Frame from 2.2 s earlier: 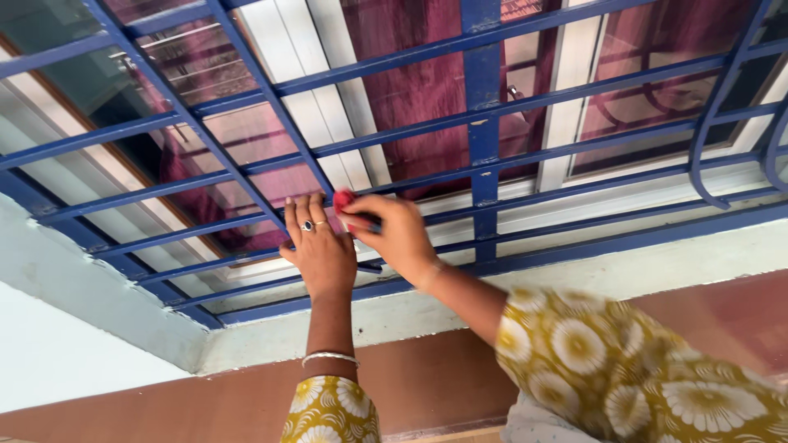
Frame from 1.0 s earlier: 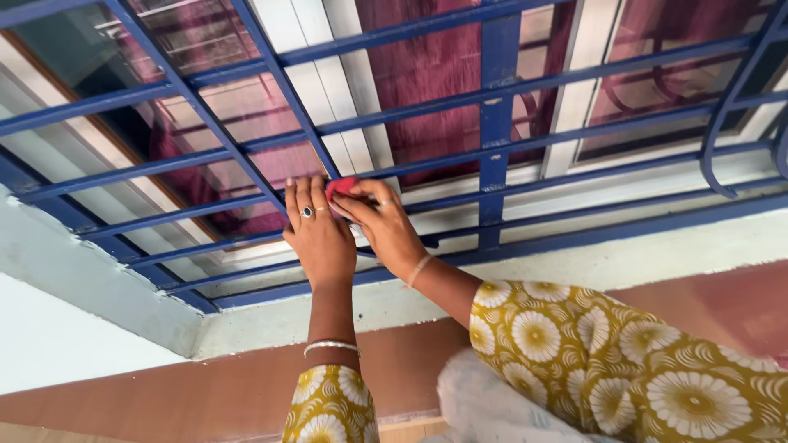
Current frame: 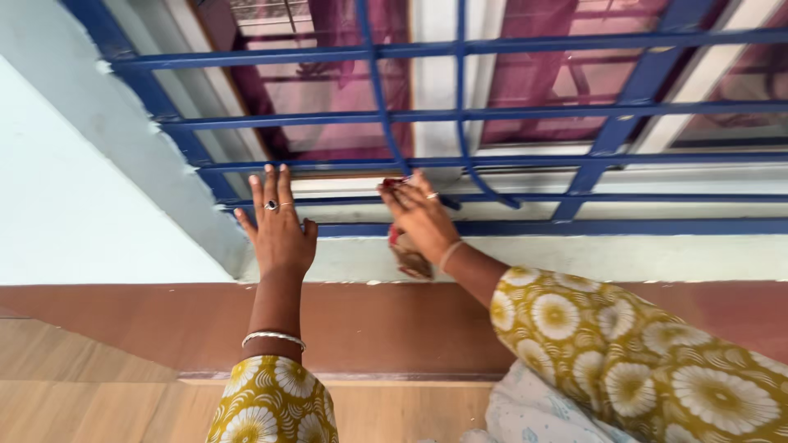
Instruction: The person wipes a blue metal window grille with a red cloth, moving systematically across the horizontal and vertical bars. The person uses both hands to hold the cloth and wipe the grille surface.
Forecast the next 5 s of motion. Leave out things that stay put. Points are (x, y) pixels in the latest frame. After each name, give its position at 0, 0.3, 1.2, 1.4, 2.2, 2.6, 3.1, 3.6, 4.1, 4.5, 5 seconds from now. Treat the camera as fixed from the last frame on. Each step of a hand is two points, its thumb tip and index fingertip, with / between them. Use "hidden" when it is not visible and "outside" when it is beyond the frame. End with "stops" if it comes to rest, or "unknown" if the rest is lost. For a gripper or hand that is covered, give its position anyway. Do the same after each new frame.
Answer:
red and beige patterned cloth: (404, 240) (390, 215) (355, 197) (313, 197) (220, 209) (334, 158) (513, 165) (705, 82) (740, 40) (737, 31) (776, 37)
left hand: (307, 224)/(282, 169) (282, 221)/(263, 162) (291, 214)/(266, 159) (290, 209)/(262, 156) (274, 198)/(244, 167) (292, 199)/(253, 154) (491, 144)/(484, 117) (635, 65)/(648, 22) (654, 70)/(696, 20) (662, 57)/(709, 3) (664, 68)/outside
right hand: (396, 217)/(380, 191) (392, 176)/(378, 169) (355, 169)/(357, 164) (314, 171)/(316, 163) (258, 176)/(263, 167) (360, 182)/(352, 152) (534, 148)/(547, 124) (692, 107)/(720, 74) (734, 53)/outside (734, 63)/(755, 12) (775, 50)/(784, 20)

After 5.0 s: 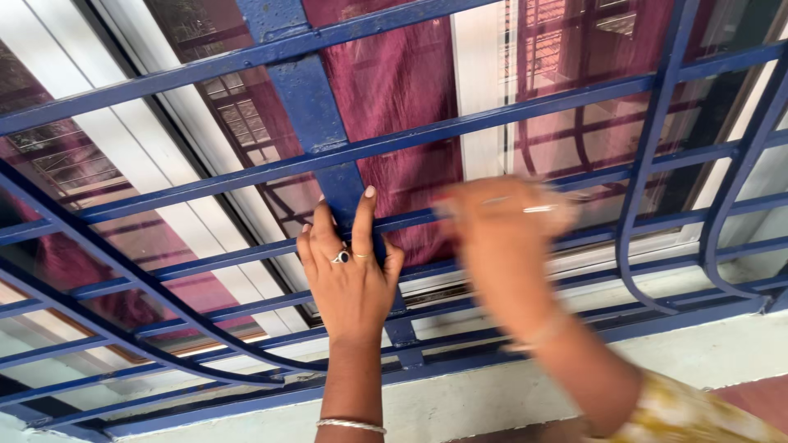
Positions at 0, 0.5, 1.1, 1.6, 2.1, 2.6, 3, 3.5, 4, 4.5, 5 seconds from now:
red and beige patterned cloth: (448, 209) (492, 206) (452, 204) (484, 204) (417, 138) (382, 135) (514, 110) (480, 112) (578, 124) (664, 65) (670, 25)
left hand: (383, 239)/(365, 192) (381, 240)/(353, 185) (383, 242)/(355, 185) (384, 243)/(353, 183) (363, 190)/(293, 131) (374, 185)/(294, 147) (369, 179)/(298, 146) (367, 179)/(290, 139) (506, 163)/(473, 104) (621, 124)/(593, 95) (596, 127)/(577, 104)
right hand: (454, 219)/(446, 195) (483, 215)/(486, 185) (443, 214)/(453, 192) (478, 215)/(480, 187) (413, 173)/(413, 120) (386, 157)/(406, 122) (498, 127)/(516, 85) (490, 147)/(483, 104) (590, 161)/(604, 102) (653, 135)/(666, 63) (625, 107)/(670, 11)

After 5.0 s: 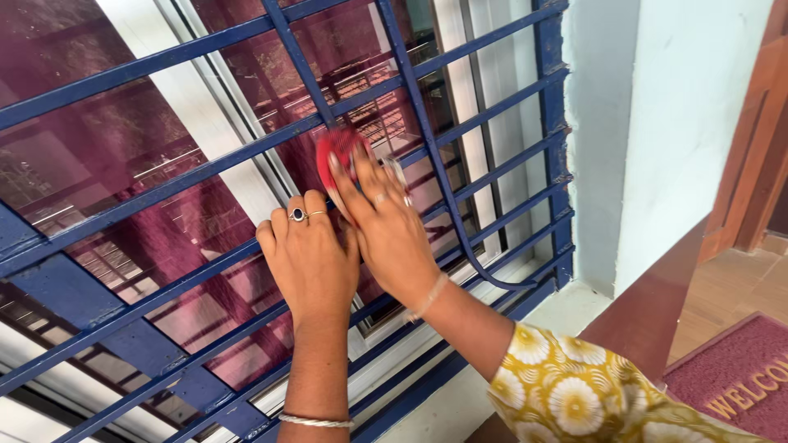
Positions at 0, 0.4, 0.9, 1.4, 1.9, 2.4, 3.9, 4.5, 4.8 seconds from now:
red and beige patterned cloth: (341, 158) (314, 106) (301, 79) (375, 208) (41, 86) (140, 51) outside outside outside
left hand: (345, 221)/(322, 211) (345, 218)/(324, 212) (343, 220)/(323, 217) (349, 244)/(324, 204) (100, 186)/outside (78, 178)/outside outside outside outside
right hand: (346, 209)/(331, 153) (325, 158)/(303, 100) (306, 136)/(289, 68) (385, 248)/(368, 207) (101, 163)/(33, 90) (177, 118)/(134, 61) outside outside outside

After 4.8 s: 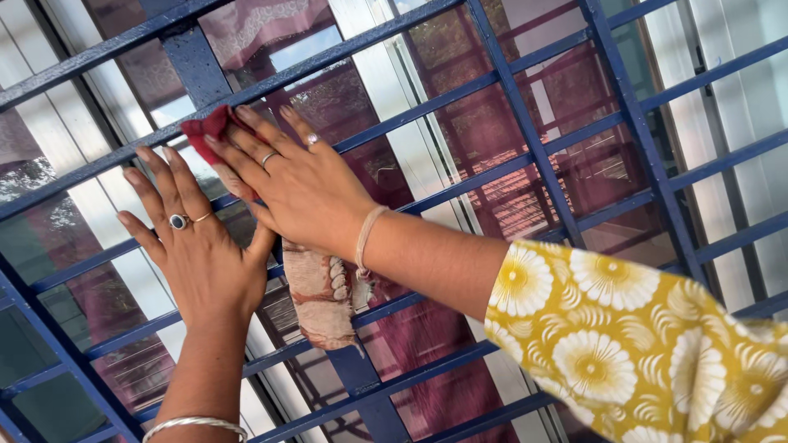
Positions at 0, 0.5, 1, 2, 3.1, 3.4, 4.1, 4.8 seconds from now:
red and beige patterned cloth: (283, 240) (304, 233) (227, 142) (455, 150) (468, 105) (443, 61) outside (460, 57)
left hand: (271, 205)/(166, 154) (264, 216)/(176, 159) (255, 213)/(189, 167) (386, 100)/(335, 39) (395, 88)/(337, 67) (382, 88)/(339, 68) (365, 87)/(337, 51) (394, 91)/(345, 33)
right hand: (248, 203)/(211, 139) (297, 197)/(240, 185) (231, 148)/(160, 104) (406, 46)/(394, 15) (438, 39)/outside (401, 13)/outside outside (464, 132)/(452, 62)

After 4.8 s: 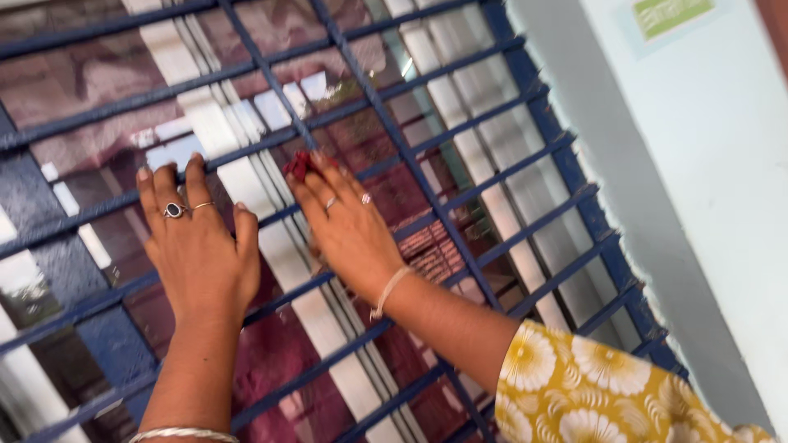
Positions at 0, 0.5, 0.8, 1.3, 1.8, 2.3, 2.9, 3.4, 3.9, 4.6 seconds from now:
red and beige patterned cloth: (303, 175) (301, 309) (96, 405) (122, 384) (102, 426) outside outside outside outside outside
left hand: (242, 205)/(192, 158) (224, 374)/(162, 326) outside (130, 386)/(97, 378) (54, 417)/(32, 416) (12, 423)/(12, 433) outside outside outside/(124, 442) outside
right hand: (315, 233)/(296, 179) (216, 335)/(154, 299) outside (130, 358)/(140, 331) (160, 365)/(191, 359) (158, 364)/(187, 364) (153, 363)/(175, 361) (157, 368)/(176, 362) outside (202, 441)/(163, 418)

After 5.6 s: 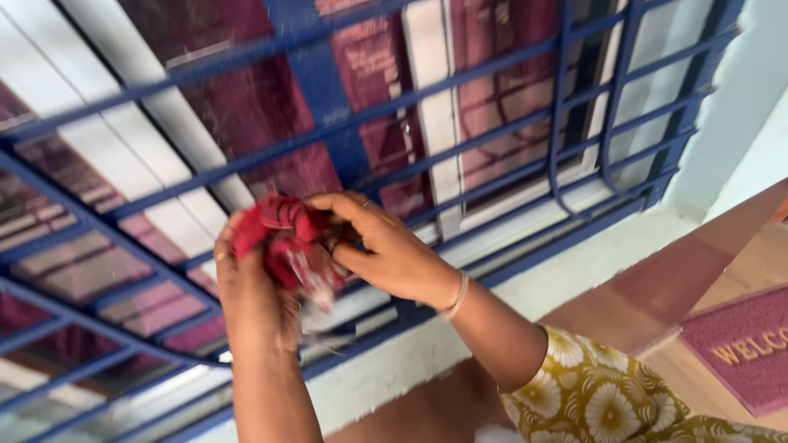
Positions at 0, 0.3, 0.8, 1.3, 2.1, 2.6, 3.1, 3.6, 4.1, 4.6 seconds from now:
red and beige patterned cloth: (289, 244) (279, 265) (379, 212) (368, 203) (372, 227) (373, 243) (401, 225) (390, 258) (397, 251) (382, 267)
left hand: (260, 231)/(250, 208) (256, 254)/(255, 227) (309, 269)/(302, 250) (357, 254)/(340, 250) (356, 253)/(341, 261) (341, 256)/(338, 259) (355, 250)/(341, 255) (380, 278)/(347, 240) (380, 301)/(358, 270) (381, 299)/(354, 274)
right hand: (325, 247)/(296, 202) (302, 290)/(287, 248) (390, 224)/(389, 214) (361, 237)/(341, 221) (374, 250)/(354, 229) (364, 263)/(352, 243) (397, 254)/(380, 226) (389, 272)/(373, 255) (404, 253)/(383, 235) (392, 269)/(373, 250)

